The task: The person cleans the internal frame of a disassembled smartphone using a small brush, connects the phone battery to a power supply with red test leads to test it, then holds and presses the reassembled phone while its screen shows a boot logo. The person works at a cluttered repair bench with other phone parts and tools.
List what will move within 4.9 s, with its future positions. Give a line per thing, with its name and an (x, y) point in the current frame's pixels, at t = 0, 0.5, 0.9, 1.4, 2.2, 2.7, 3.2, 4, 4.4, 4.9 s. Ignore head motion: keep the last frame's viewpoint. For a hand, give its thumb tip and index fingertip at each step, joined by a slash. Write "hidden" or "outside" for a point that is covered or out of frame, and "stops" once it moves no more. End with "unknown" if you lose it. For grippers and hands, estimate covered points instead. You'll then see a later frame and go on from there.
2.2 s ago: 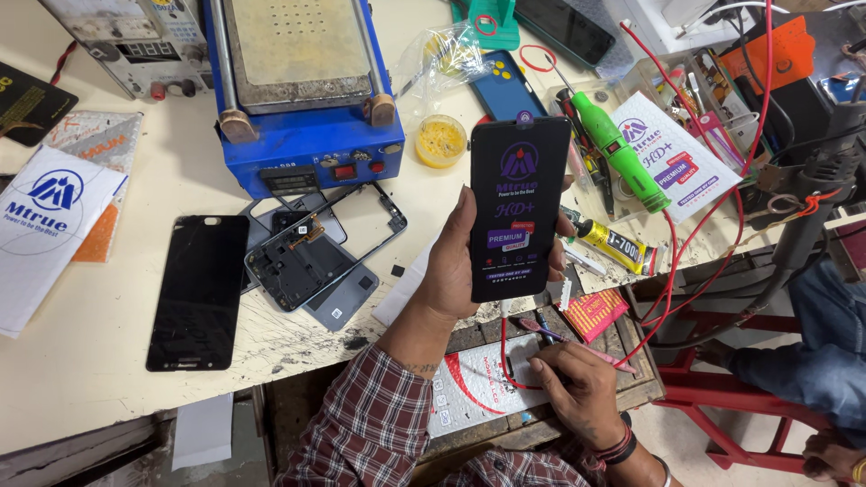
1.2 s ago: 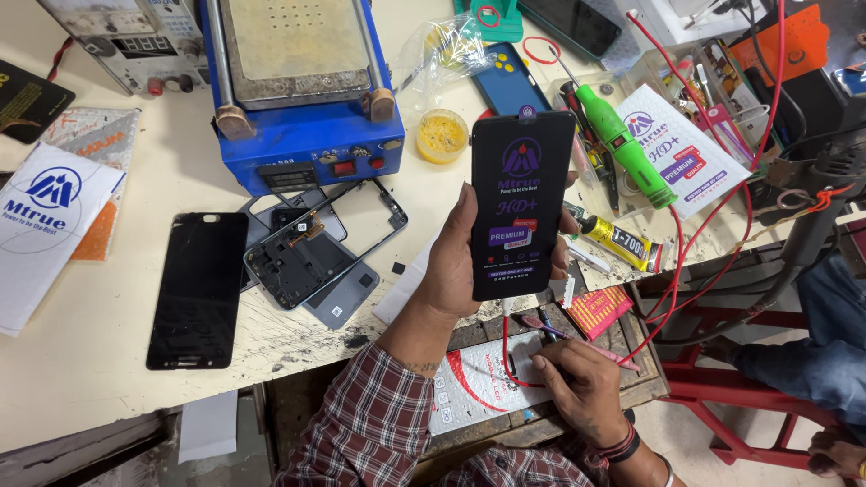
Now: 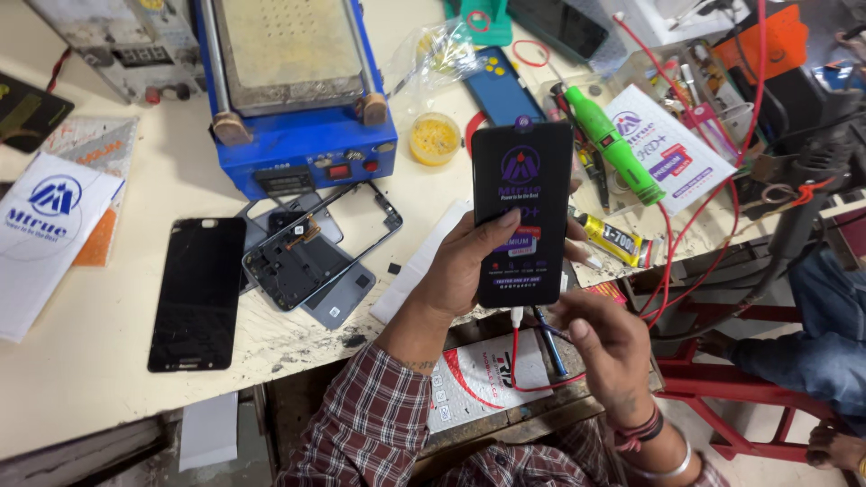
smartphone with exposed battery: (521, 214) (558, 210) (499, 207) (524, 225) (543, 249) (541, 243) (526, 228) (523, 218) (541, 235) (552, 241)
purple and pink toothbrush: (558, 333) (558, 333) (558, 333) (558, 333) (558, 333) (558, 333) (558, 333) (614, 357) (597, 251) (557, 165)
red charging cable with white plug: (520, 386) (518, 379) (516, 373) (515, 366) (502, 380) (505, 379) (516, 371) (515, 368) (501, 384) (496, 386)
left hand: (513, 214)/(560, 189) (521, 260)/(534, 167) (503, 212)/(543, 177) (523, 249)/(575, 194) (535, 262)/(569, 253) (533, 252)/(571, 239) (520, 234)/(564, 219) (520, 224)/(559, 211) (544, 242)/(579, 240) (556, 256)/(567, 240)
right hand: (568, 325)/(563, 302) (558, 269)/(580, 243) (511, 342)/(526, 313) (536, 395)/(533, 384) (602, 186)/(598, 172) (592, 203)/(590, 178) (632, 215)/(632, 187) (624, 365)/(622, 345) (651, 280)/(634, 256) (654, 190)/(622, 171)

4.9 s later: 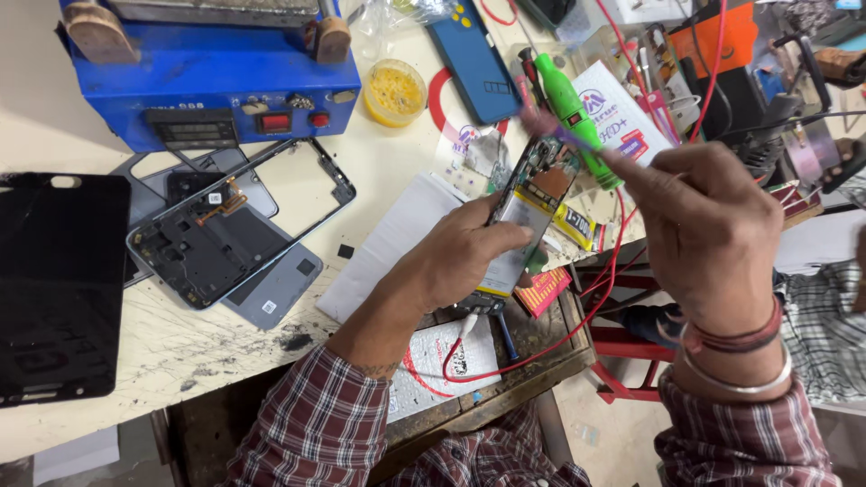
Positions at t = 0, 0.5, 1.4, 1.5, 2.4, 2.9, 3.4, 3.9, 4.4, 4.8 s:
smartphone with exposed battery: (521, 223) (521, 219) (525, 237) (525, 236) (507, 201) (456, 173) (444, 173) (436, 166) (451, 170) (448, 173)
purple and pink toothbrush: (585, 146) (609, 141) (673, 177) (708, 160) (648, 207) (552, 289) (524, 291) (575, 311) (495, 303) (466, 308)
red charging cable with white plug: (457, 379) (457, 378) (460, 377) (460, 377) (493, 390) (517, 372) (509, 358) (515, 349) (545, 333) (546, 347)
left hand: (525, 240)/(536, 223) (522, 229)/(537, 220) (525, 251)/(559, 220) (522, 252)/(555, 224) (488, 200)/(534, 195) (437, 153)/(494, 150) (424, 154)/(483, 152) (419, 152)/(470, 142) (429, 150)/(501, 157) (430, 148)/(498, 159)
right hand: (641, 180)/(619, 156) (645, 174)/(621, 148) (689, 214)/(671, 181) (710, 198)/(704, 160) (643, 240)/(640, 205) (546, 299)/(551, 281) (520, 305)/(523, 283) (557, 333)/(560, 307) (482, 334)/(484, 313) (466, 326)/(470, 302)

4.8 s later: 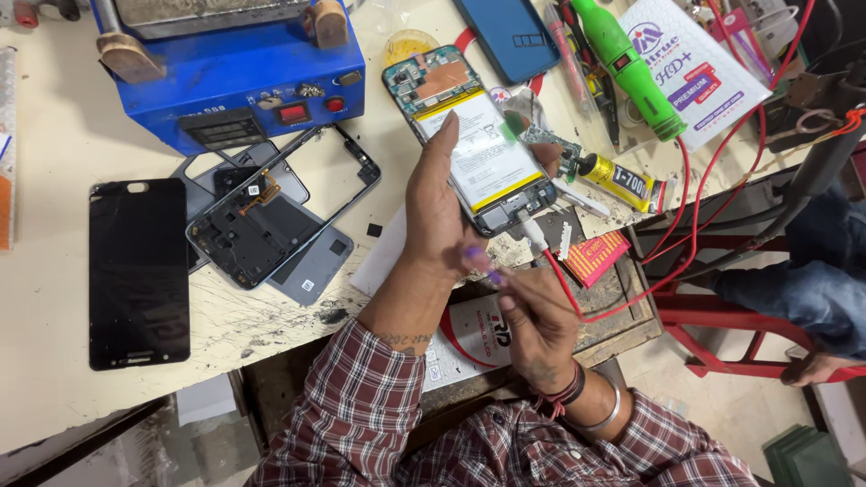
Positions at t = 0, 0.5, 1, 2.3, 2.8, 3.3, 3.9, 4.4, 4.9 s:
purple and pink toothbrush: (498, 279) (500, 285) (505, 289) (484, 285) (478, 283) (506, 277) (501, 279) (504, 273) (482, 291)
red charging cable with white plug: (582, 317) (580, 321) (578, 332) (569, 334) (570, 337) (573, 342) (568, 339) stops
left hand: (446, 116)/(522, 119) (444, 119)/(519, 129) (450, 123)/(524, 125) (441, 128)/(505, 126) (442, 127)/(503, 123) (445, 127)/(511, 129) (450, 127)/(518, 130) (452, 128)/(518, 136) (449, 128)/(508, 125)
right hand: (508, 297)/(510, 272) (507, 301)/(507, 277) (506, 305)/(508, 279) (494, 310)/(492, 282) (493, 308)/(491, 282) (504, 299)/(505, 274) (497, 299)/(499, 274) (503, 295)/(505, 275) (491, 311)/(491, 283)

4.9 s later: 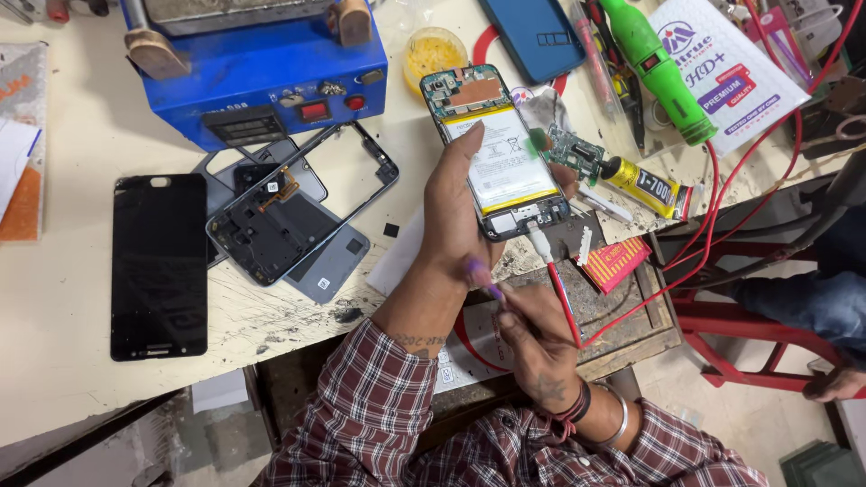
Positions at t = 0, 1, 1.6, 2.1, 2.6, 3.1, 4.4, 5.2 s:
purple and pink toothbrush: (497, 294) (524, 271) (511, 275) (509, 275) (503, 278) (636, 283) (583, 278) (572, 259)
red charging cable with white plug: (579, 344) (583, 341) (578, 342) (576, 341) (575, 339) (573, 336) (569, 329) (563, 333)
right hand: (505, 314)/(506, 286) (516, 294)/(517, 267) (511, 296)/(514, 270) (511, 296)/(515, 272) (502, 302)/(503, 277) (625, 317)/(630, 301) (585, 307)/(589, 280) (578, 293)/(581, 265)

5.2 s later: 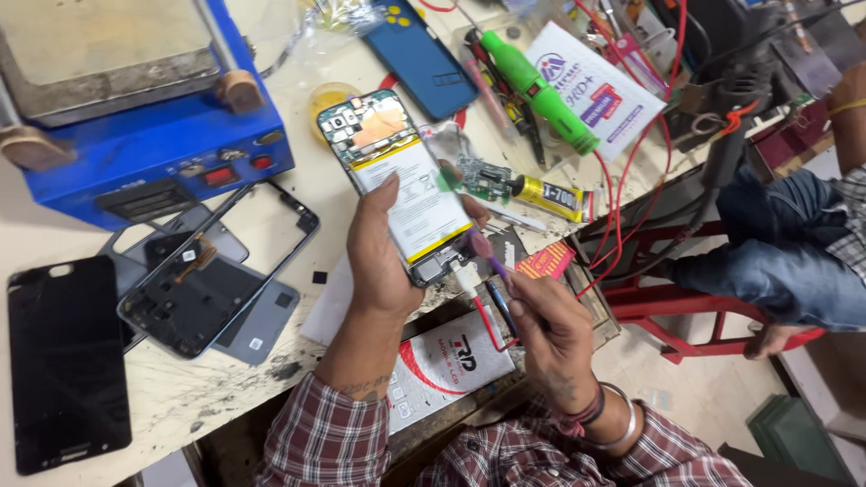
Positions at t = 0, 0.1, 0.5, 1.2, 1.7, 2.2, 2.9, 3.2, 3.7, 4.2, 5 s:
smartphone with exposed battery: (399, 187) (393, 185) (394, 187) (393, 186) (388, 185) (386, 183) (400, 184) (403, 183) (419, 184) (415, 183) (411, 183)
purple and pink toothbrush: (503, 273) (499, 275) (492, 272) (490, 279) (485, 268) (606, 306) (511, 281) (511, 287) (559, 289) (544, 299) (541, 298)
left hand: (385, 178)/(446, 167) (379, 178)/(439, 165) (378, 176)/(444, 166) (376, 176)/(427, 158) (371, 180)/(416, 152) (367, 177)/(415, 152) (386, 185)/(440, 158) (393, 182)/(444, 154) (410, 187)/(455, 155) (402, 182)/(449, 151) (401, 186)/(447, 150)
right hand: (514, 304)/(512, 277) (509, 305)/(506, 277) (502, 303)/(500, 272) (500, 307)/(499, 280) (496, 300)/(493, 269) (578, 337)/(577, 307) (519, 304)/(518, 277) (519, 310)/(519, 281) (556, 310)/(561, 288) (550, 311)/(550, 289) (546, 313)/(544, 292)

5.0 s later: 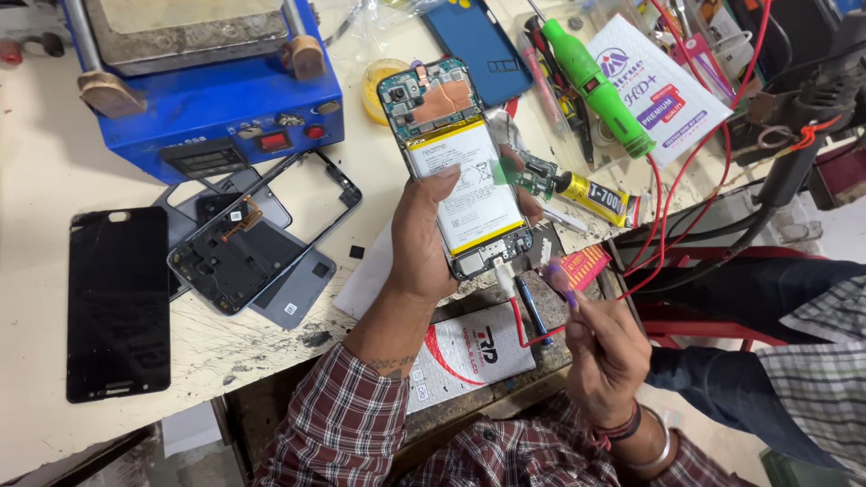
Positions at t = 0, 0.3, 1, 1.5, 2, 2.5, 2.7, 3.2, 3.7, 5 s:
smartphone with exposed battery: (456, 169) (452, 168) (453, 167) (454, 167) (457, 168) (448, 165) (445, 161) (445, 156) (452, 156) (443, 152)
purple and pink toothbrush: (571, 300) (554, 292) (547, 290) (554, 297) (567, 302) (590, 227) (576, 158) (514, 119) (516, 127) (516, 127)
left hand: (446, 171)/(496, 139) (443, 170)/(495, 147) (446, 173)/(494, 138) (450, 171)/(499, 149) (454, 171)/(498, 150) (436, 161)/(491, 142) (397, 151)/(482, 129) (391, 149)/(477, 130) (423, 165)/(484, 130) (384, 143)/(480, 128)
right hand: (574, 317)/(575, 295) (560, 316)/(561, 291) (550, 313)/(554, 290) (553, 319)/(556, 294) (562, 320)/(568, 297) (605, 266)/(606, 237) (607, 188)/(601, 161) (528, 133)/(518, 103) (479, 265)/(483, 176) (472, 207)/(452, 185)

